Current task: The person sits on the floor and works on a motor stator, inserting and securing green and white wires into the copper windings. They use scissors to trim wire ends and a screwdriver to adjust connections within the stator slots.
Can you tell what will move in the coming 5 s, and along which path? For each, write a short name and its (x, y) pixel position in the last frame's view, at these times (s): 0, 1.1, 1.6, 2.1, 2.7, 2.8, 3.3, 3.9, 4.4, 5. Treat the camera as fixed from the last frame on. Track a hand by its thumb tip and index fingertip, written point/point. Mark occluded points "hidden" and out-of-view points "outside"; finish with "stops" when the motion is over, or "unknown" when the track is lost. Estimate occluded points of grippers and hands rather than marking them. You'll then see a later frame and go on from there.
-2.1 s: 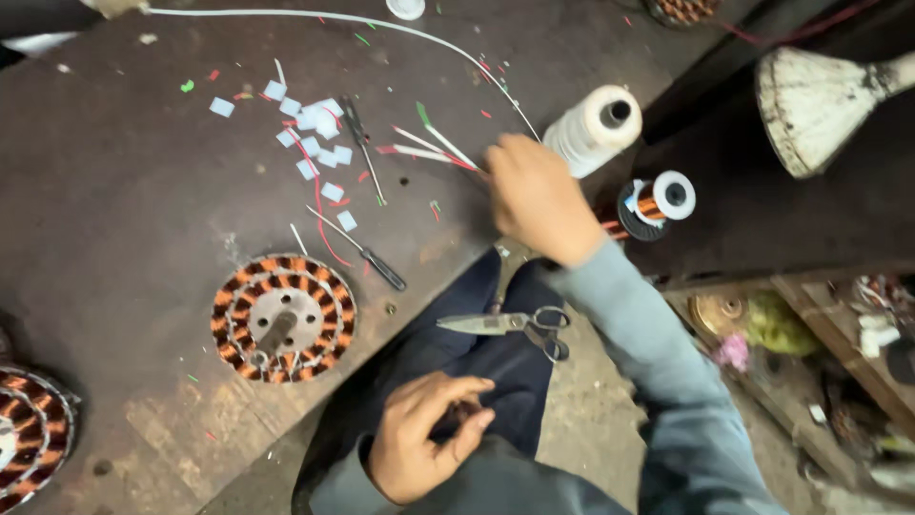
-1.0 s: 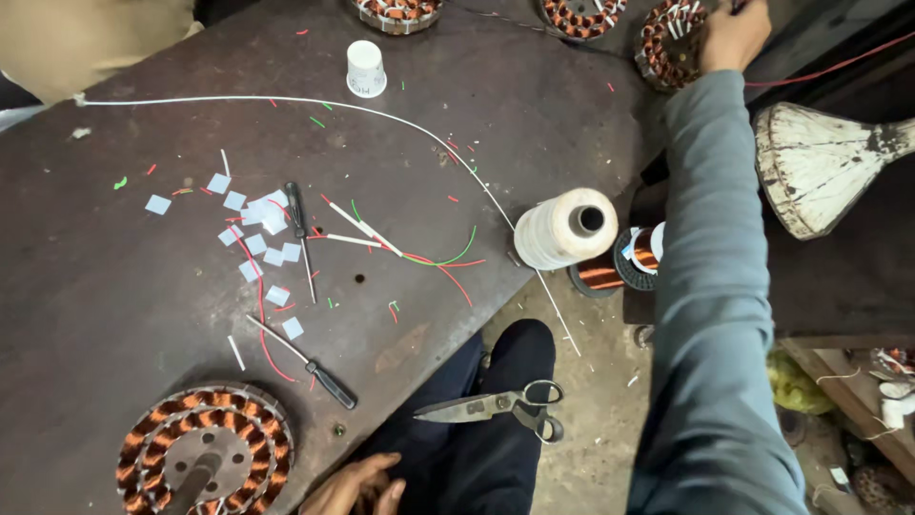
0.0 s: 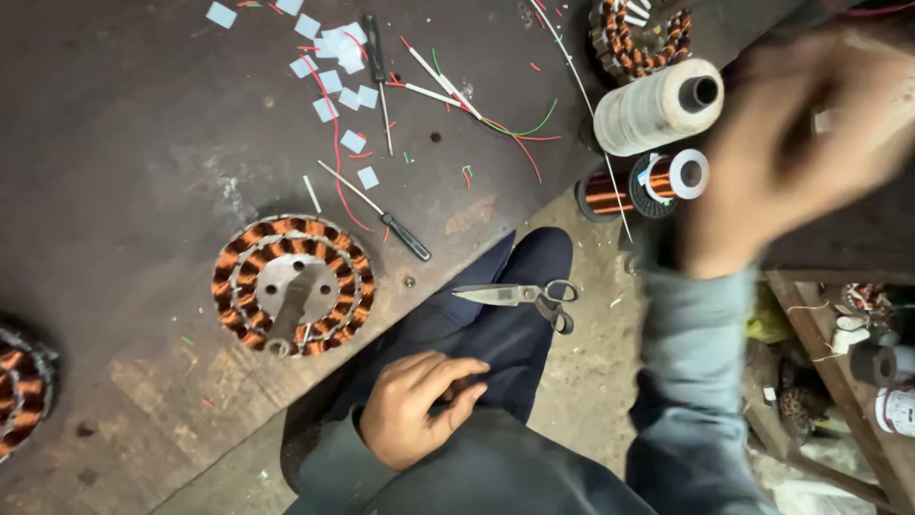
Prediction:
green wire with white sleeve: (480, 117) (511, 352) (447, 325) (491, 399) outside outside outside (596, 511) (514, 428) (459, 422)
left hand: (479, 389)/(478, 367) (505, 348)/(521, 328) outside/(556, 484) outside outside outside outside outside outside (490, 506)/(491, 491)

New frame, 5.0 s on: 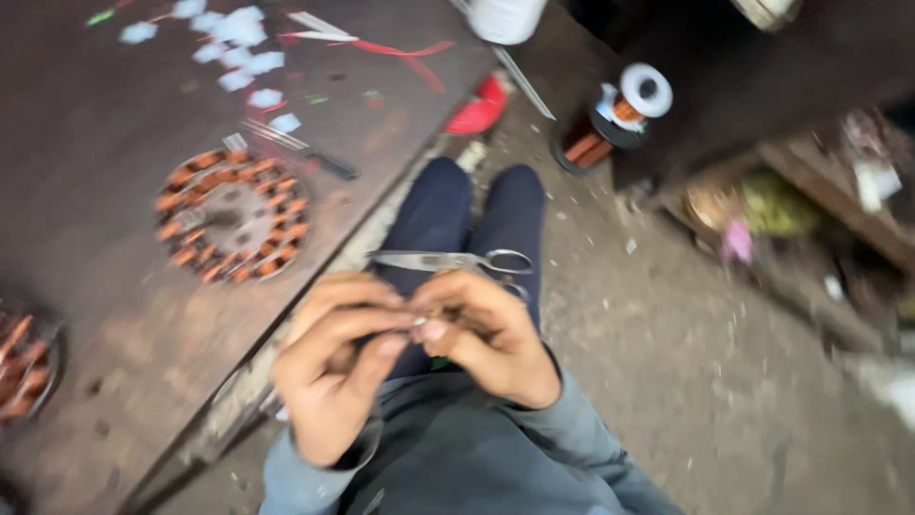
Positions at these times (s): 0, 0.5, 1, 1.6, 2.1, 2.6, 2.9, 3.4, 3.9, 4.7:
green wire with white sleeve: (436, 336) (478, 319) (483, 320) (480, 322) (477, 318) (481, 322) (481, 320) (478, 313) (471, 305) (483, 318)
left hand: (402, 332)/(395, 315) (422, 319)/(409, 308) (435, 323)/(420, 309) (433, 327)/(418, 313) (417, 318)/(404, 307) (425, 323)/(410, 310) (425, 323)/(410, 310) (417, 311)/(407, 302) (424, 308)/(414, 304) (422, 306)/(416, 308)
right hand: (431, 327)/(417, 308) (442, 332)/(436, 319) (448, 332)/(446, 318) (447, 330)/(446, 318) (439, 325)/(446, 315) (442, 322)/(440, 317) (442, 324)/(441, 313) (438, 309)/(438, 305) (441, 309)/(449, 299) (438, 310)/(446, 308)

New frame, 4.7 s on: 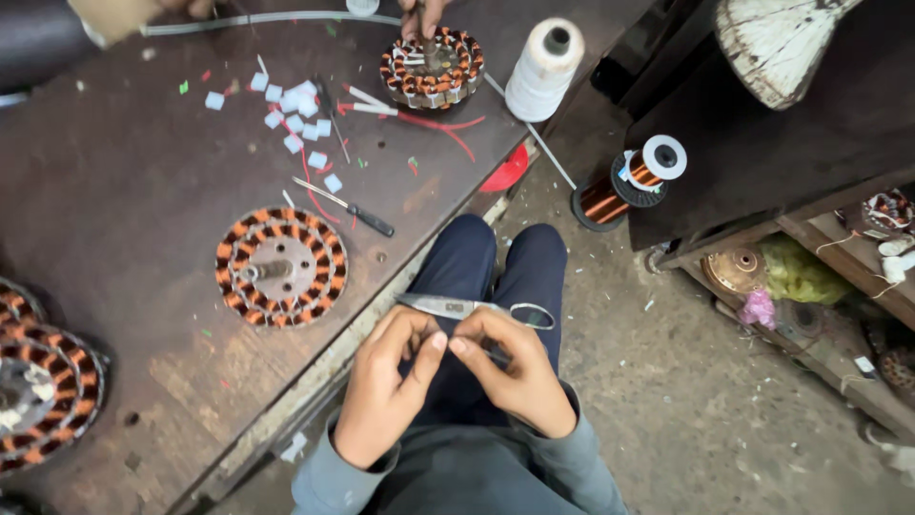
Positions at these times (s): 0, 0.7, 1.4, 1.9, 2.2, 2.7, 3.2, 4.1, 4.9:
green wire with white sleeve: (493, 355) (449, 300) (370, 348) (367, 331) (356, 324) (314, 321) (318, 324) (331, 333) hidden
left hand: (439, 339)/(432, 341) (285, 349)/(261, 351) (263, 349)/(247, 345) (288, 333)/(246, 317) (281, 330)/(248, 317) (283, 340)/(267, 338) (282, 342)/(264, 341) (274, 328)/(275, 324) (277, 355)/(263, 346)
right hand: (452, 345)/(459, 344) (446, 300)/(447, 299) (369, 351)/(374, 341) (344, 328)/(349, 319) (316, 315)/(321, 307) (293, 324)/(287, 317) (292, 331)/(276, 323) stops

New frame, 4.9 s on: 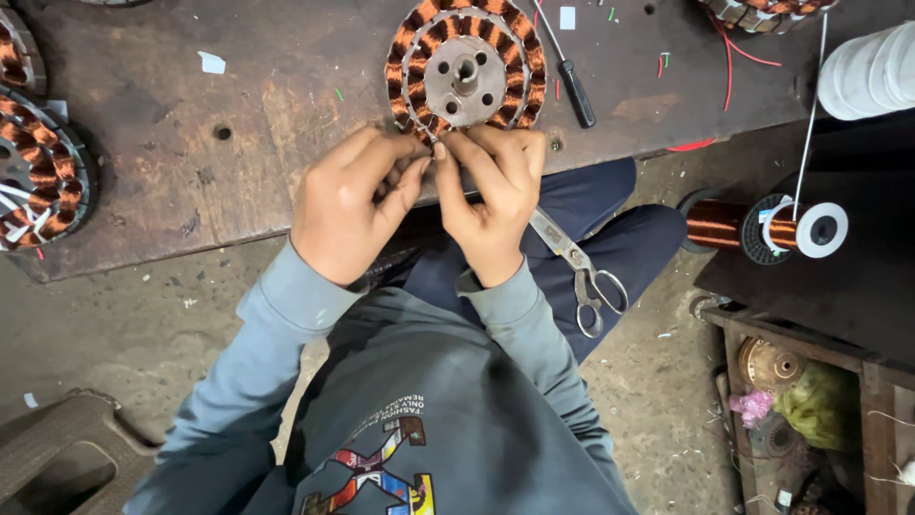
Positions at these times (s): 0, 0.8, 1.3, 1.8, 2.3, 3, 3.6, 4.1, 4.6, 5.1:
green wire with white sleeve: hidden hidden hidden hidden hidden hidden (484, 194) (492, 203) (524, 153) (535, 124)
left hand: (421, 167)/(415, 147) (418, 149)/(412, 131) (430, 149)/(422, 127) (432, 148)/(420, 130) (430, 146)/(418, 129) (437, 168)/(426, 145) (437, 152)/(438, 118) (447, 157)/(440, 139) (428, 137)/(422, 127) (429, 140)/(415, 129)
right hand: (440, 150)/(448, 134) (437, 156)/(444, 141) (440, 161)/(448, 145) (443, 162)/(450, 148) (446, 156)/(453, 144) (448, 159)/(453, 144) (449, 164)/(457, 147) (452, 160)/(461, 142) (580, 292)/(597, 272) (592, 318)/(588, 299)

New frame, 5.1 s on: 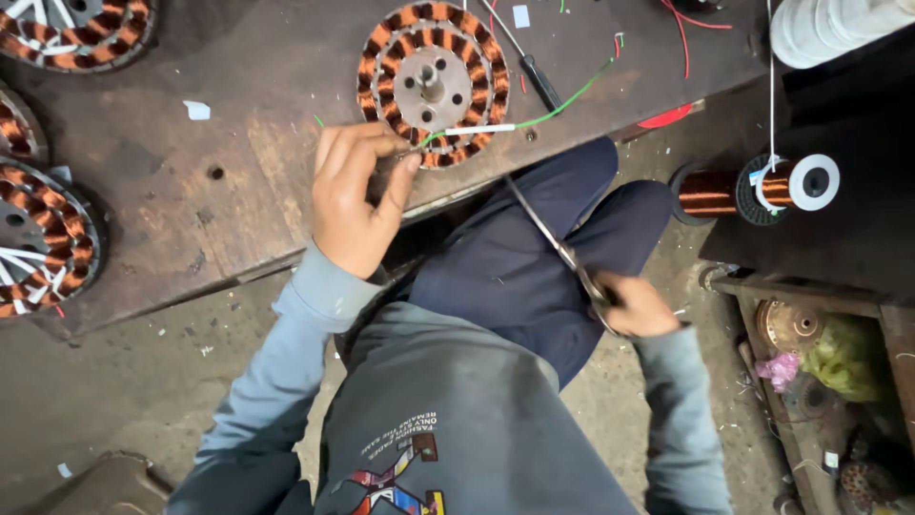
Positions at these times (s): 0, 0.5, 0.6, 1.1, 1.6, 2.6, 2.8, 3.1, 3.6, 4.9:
green wire with white sleeve: (512, 127) (519, 130) (518, 131) (521, 127) (525, 130) (504, 106) (476, 133) (466, 145) (486, 166) (484, 174)
large metal scissors: (568, 257) (513, 292) (512, 289) (506, 271) (507, 265) (535, 312) stops
left hand: (413, 156)/(397, 147) (418, 164)/(403, 152) (418, 166)/(404, 153) (419, 169)/(408, 152) (418, 168)/(410, 153) (416, 152)/(407, 140) (417, 156)/(412, 146) (416, 166)/(407, 153) (428, 164)/(441, 141) (442, 171)/(444, 149)
right hand: (600, 307)/(593, 290) (522, 364)/(535, 337) (517, 357)/(534, 335) (512, 343)/(537, 325) (512, 334)/(542, 321) (556, 288)/(557, 253) (499, 177)/(492, 135) (484, 156)/(479, 138) (480, 178)/(478, 153) (469, 182)/(472, 164)

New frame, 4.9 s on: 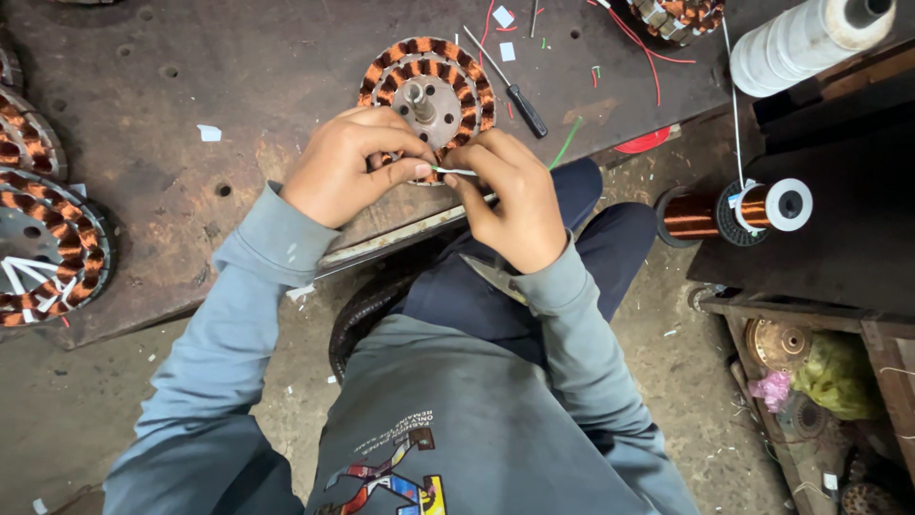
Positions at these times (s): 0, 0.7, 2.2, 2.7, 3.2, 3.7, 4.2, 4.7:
green wire with white sleeve: (466, 173) (454, 169) (463, 164) (467, 163) (470, 164) (497, 177) (488, 160) (477, 183)
left hand: (428, 173)/(429, 154) (425, 168)/(437, 143) (433, 168)/(439, 145) (435, 168)/(437, 148) (436, 167)/(441, 150) (431, 160)/(436, 140) (423, 157)/(434, 127) (428, 157)/(435, 132)
right hand: (453, 180)/(454, 163) (456, 178)/(468, 168) (465, 171)/(481, 169) (472, 169)/(481, 166) (476, 175)/(482, 164) (526, 218)/(531, 197) (519, 206)/(522, 197) (484, 189)/(488, 208)

